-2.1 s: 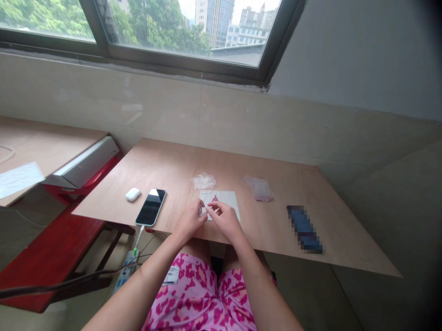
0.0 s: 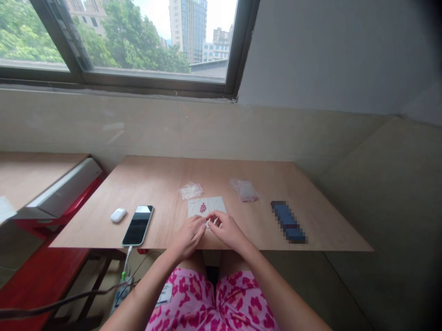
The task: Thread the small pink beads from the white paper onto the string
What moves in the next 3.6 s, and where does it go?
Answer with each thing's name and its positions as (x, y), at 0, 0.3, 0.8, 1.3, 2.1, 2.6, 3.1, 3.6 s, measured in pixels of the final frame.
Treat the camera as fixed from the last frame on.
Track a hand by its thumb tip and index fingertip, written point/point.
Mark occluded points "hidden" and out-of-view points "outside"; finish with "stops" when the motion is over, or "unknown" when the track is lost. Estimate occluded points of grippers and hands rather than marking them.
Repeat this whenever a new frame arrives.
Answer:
thin beading string: (207, 223) (221, 240) (224, 244) (221, 243) (221, 244) (222, 238) stops
small pink bead: (209, 221) (222, 240) (225, 243) (224, 241) (222, 241) (226, 236) stops
left hand: (206, 225)/(212, 223) (223, 242)/(226, 252) (223, 244)/(223, 248) (220, 241)/(222, 244) (221, 244)/(221, 246) (219, 239)/(221, 233) (219, 237)/(218, 232) (223, 237)/(221, 235)
right hand: (210, 223)/(206, 221) (224, 240)/(222, 243) (227, 244)/(226, 248) (227, 241)/(226, 245) (225, 244)/(224, 247) (226, 238)/(227, 234) stops

